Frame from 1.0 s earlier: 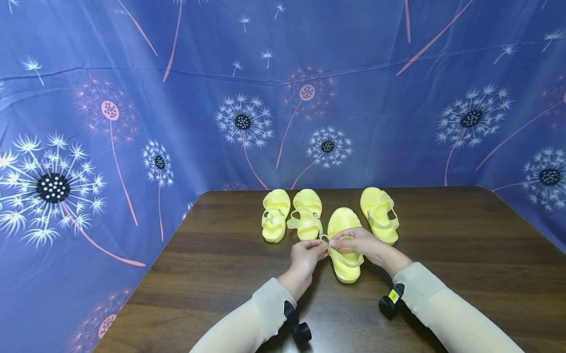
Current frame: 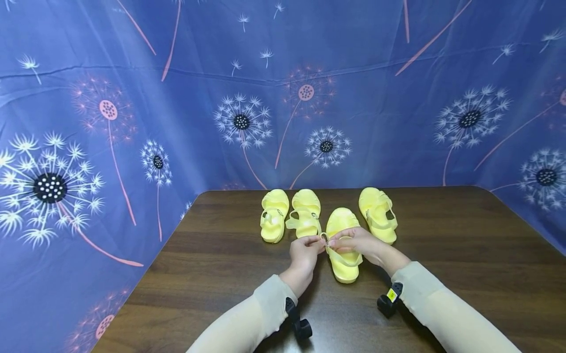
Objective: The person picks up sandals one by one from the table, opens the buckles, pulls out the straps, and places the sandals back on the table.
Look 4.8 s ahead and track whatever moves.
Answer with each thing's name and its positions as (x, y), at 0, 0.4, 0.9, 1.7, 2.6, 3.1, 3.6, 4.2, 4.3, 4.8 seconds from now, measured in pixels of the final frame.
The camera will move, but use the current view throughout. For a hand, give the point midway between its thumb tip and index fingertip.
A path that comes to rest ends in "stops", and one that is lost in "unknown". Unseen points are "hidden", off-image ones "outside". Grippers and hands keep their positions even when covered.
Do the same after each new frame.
left hand: (331, 241) (330, 239) (330, 237) (319, 229) (338, 243) stops
right hand: (335, 246) (335, 245) (335, 245) (335, 245) (340, 240) (340, 240) (339, 239) (346, 237) (346, 236) (338, 239)

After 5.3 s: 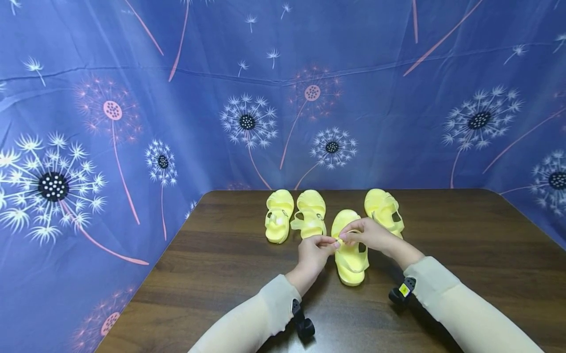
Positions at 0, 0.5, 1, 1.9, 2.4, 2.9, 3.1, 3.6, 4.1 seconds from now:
right hand: (347, 238) (349, 235) (347, 234) (347, 239) (348, 239) (353, 236) (357, 233) (361, 223) (360, 221)

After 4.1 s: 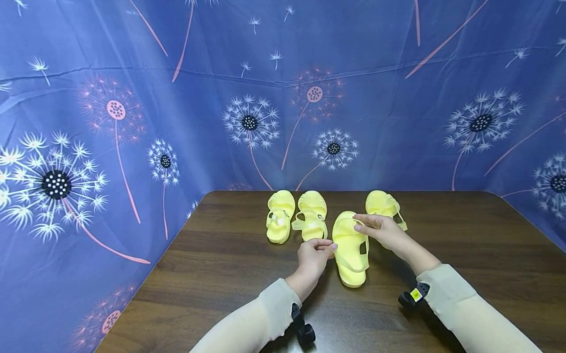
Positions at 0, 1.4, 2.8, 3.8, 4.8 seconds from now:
yellow sandal: (351, 249) (351, 249) (351, 246) (351, 239) (350, 234)
left hand: (342, 246) (349, 257) (352, 258) unknown
right hand: (362, 222) (367, 248) (366, 250) (368, 244) (368, 238)

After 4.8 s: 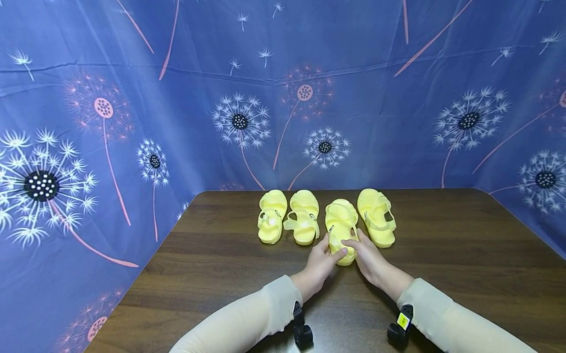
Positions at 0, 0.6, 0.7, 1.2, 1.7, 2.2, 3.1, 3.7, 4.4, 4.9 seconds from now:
yellow sandal: (341, 232) (342, 229) (342, 228) (341, 226) (341, 223) (341, 221) (341, 219) stops
left hand: (344, 243) (344, 239) (344, 238) (343, 236) (343, 232) (343, 229) (343, 227) (343, 225) (341, 223) (322, 210)
right hand: (359, 236) (359, 233) (359, 233) (359, 230) (359, 228) (359, 226) (356, 222) (354, 221) (359, 220) (361, 205)

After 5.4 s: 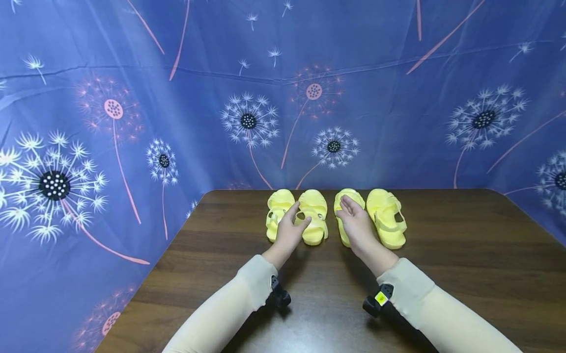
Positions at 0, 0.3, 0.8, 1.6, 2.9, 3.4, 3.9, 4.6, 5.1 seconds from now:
yellow sandal: (312, 218) (312, 218) (312, 217) (312, 217) (313, 223) (312, 225) (313, 227) (313, 231) (312, 234)
left hand: (310, 210) (305, 212) (304, 215) (306, 220) (310, 229) (312, 232) (312, 235) (311, 240) (311, 244)
right hand: (348, 203) (337, 205) (330, 212) (328, 221) unknown

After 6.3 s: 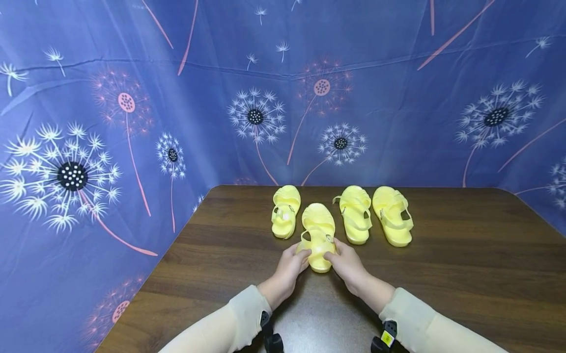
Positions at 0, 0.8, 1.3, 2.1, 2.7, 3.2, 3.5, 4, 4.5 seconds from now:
left hand: (314, 248) (314, 254) (314, 256) (308, 247) (333, 241) (335, 246) stops
right hand: (335, 248) (336, 254) (339, 258) (340, 257) (339, 263) (339, 263) stops

